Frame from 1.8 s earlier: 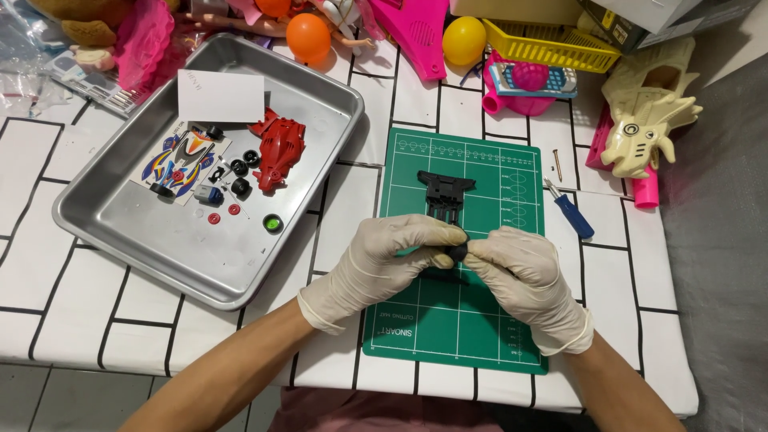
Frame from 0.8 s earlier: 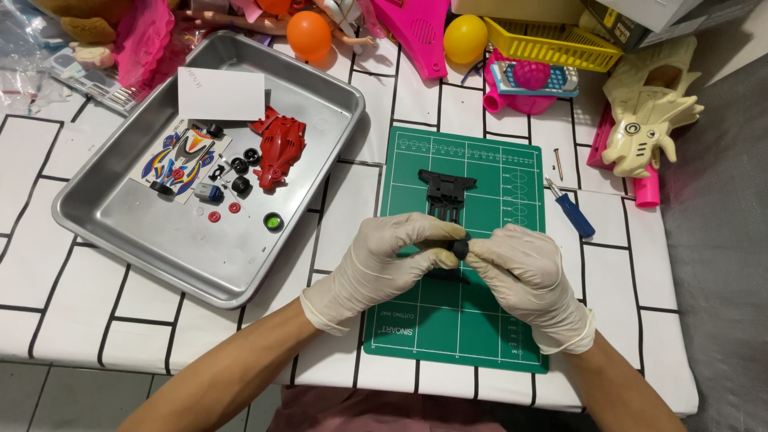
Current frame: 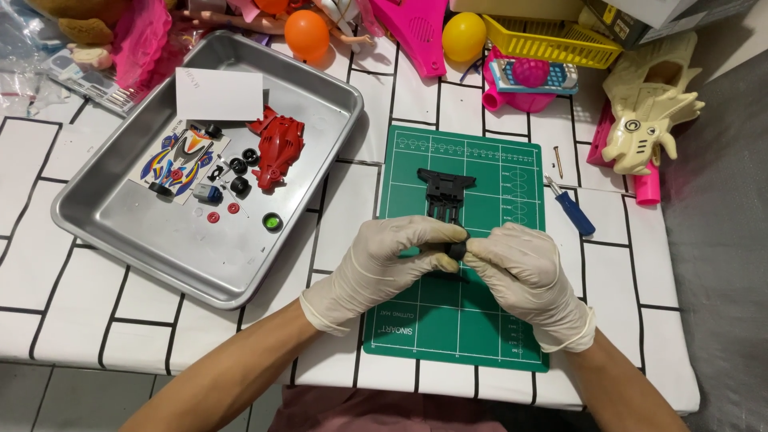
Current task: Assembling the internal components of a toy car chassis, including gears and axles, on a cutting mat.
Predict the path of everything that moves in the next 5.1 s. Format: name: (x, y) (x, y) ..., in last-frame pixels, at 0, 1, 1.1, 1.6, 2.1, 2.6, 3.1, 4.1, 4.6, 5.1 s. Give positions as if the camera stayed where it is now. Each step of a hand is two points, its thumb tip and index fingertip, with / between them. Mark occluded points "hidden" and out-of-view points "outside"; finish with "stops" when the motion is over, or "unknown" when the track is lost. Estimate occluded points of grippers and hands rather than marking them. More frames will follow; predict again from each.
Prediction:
left hand: (460, 261)/(464, 231) (459, 260)/(464, 228) (459, 254)/(464, 219) (459, 248)/(462, 218) (457, 247)/(459, 219) (457, 252)/(460, 227) (453, 257)/(455, 231) (455, 268)/(456, 240) (458, 254)/(463, 217) (454, 243)/(461, 219)

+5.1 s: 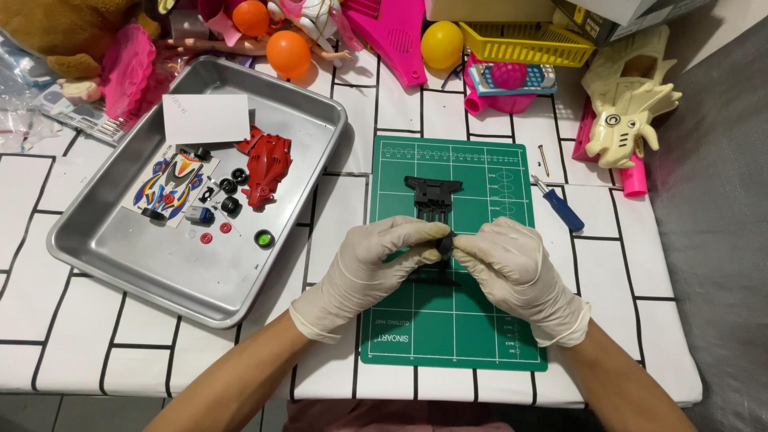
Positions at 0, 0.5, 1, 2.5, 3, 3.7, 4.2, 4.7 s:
black toy wheel with axle: (445, 245) (440, 249) (438, 240) (437, 238) (437, 240) (439, 240) (494, 191) (494, 185)
left hand: (440, 249)/(444, 225) (442, 259)/(437, 240) (436, 250)/(436, 220) (440, 247)/(436, 220) (438, 247)/(434, 226) (443, 244)/(440, 224) (426, 230)/(433, 222) (431, 235)/(431, 229)
right hand: (456, 246)/(450, 246) (448, 254)/(440, 258) (451, 245)/(452, 243) (443, 250)/(440, 245) (439, 253)/(437, 252) (457, 240)/(463, 231) (494, 186)/(503, 177) (495, 179)/(500, 171)

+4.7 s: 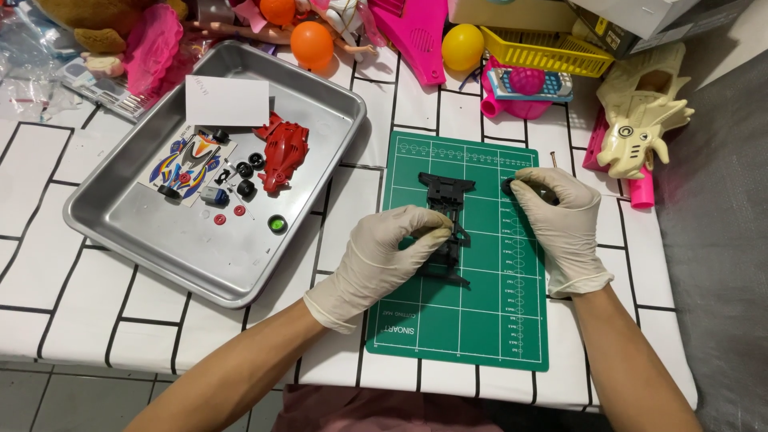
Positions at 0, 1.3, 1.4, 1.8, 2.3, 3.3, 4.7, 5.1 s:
thin metal axle rod: hidden (246, 215) (246, 215) (246, 215) (246, 215) (246, 215) hidden (267, 196)
left hand: (447, 229)/(448, 223) (598, 323)/(595, 335) (604, 326)/(599, 341) (604, 381)/(598, 386) (612, 365)/(600, 382) (235, 210)/(220, 174) (231, 199)/(236, 197) (256, 184)/(261, 180)
right hand: (510, 181)/(515, 173) (539, 193)/(649, 135) (540, 194)/(650, 134) (664, 151)/(677, 113) (530, 197)/(532, 192) (556, 217)/(554, 206) (551, 218)/(549, 208) (543, 220)/(541, 210)

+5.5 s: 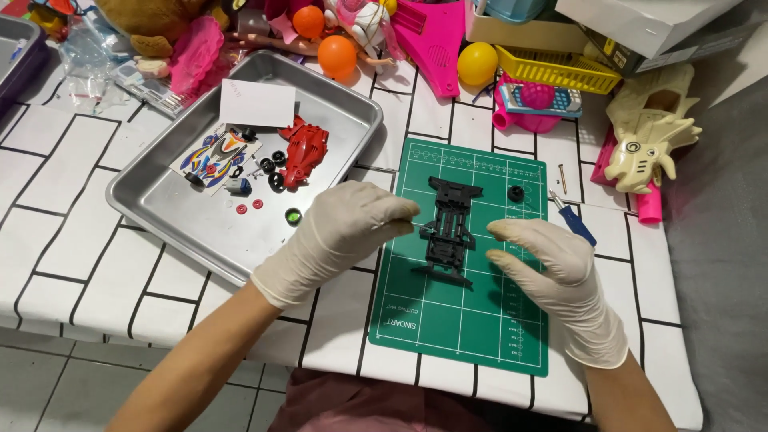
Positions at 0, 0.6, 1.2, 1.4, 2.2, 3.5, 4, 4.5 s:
small black toy wheel: (278, 157) (278, 157) (278, 157) (278, 156) (427, 216) (431, 236) (439, 244) (441, 242)
thin metal axle rod: (418, 223) (471, 246) (481, 239) (481, 237) (467, 229) (446, 244) (445, 248) hidden
left hand: (412, 223)/(414, 212) (468, 256)/(464, 242) (266, 160)/(275, 146) (276, 165)/(283, 149) (432, 225)/(436, 203) (440, 248)/(441, 227) (431, 247)/(441, 231) (436, 241)/(441, 218)
right hand: (486, 247)/(491, 231) (476, 257)/(467, 255) (489, 246)/(485, 244) (497, 241)/(489, 240) (476, 233)/(474, 230) (455, 243)/(453, 247) (454, 246)/(451, 251) (456, 237)/(447, 241)

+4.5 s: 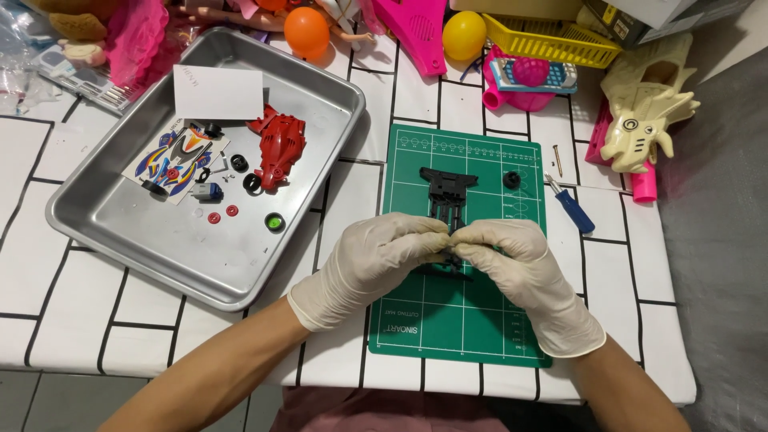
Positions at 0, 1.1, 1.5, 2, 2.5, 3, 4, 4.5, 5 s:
left hand: (438, 248)/(443, 225) (433, 237)/(444, 227) (443, 245)/(444, 223) (442, 248)/(443, 227) (436, 239)/(443, 224) (442, 246)/(448, 229) (440, 255)/(447, 234) (442, 255)/(445, 242) (432, 245)/(443, 235)
right hand: (458, 241)/(448, 245) (457, 234)/(447, 241) (456, 237)/(445, 238) (459, 241)/(454, 249) (449, 245)/(438, 246) (458, 243)/(444, 248) (450, 254)/(441, 257) (460, 249)/(447, 244) (441, 251)/(434, 247)

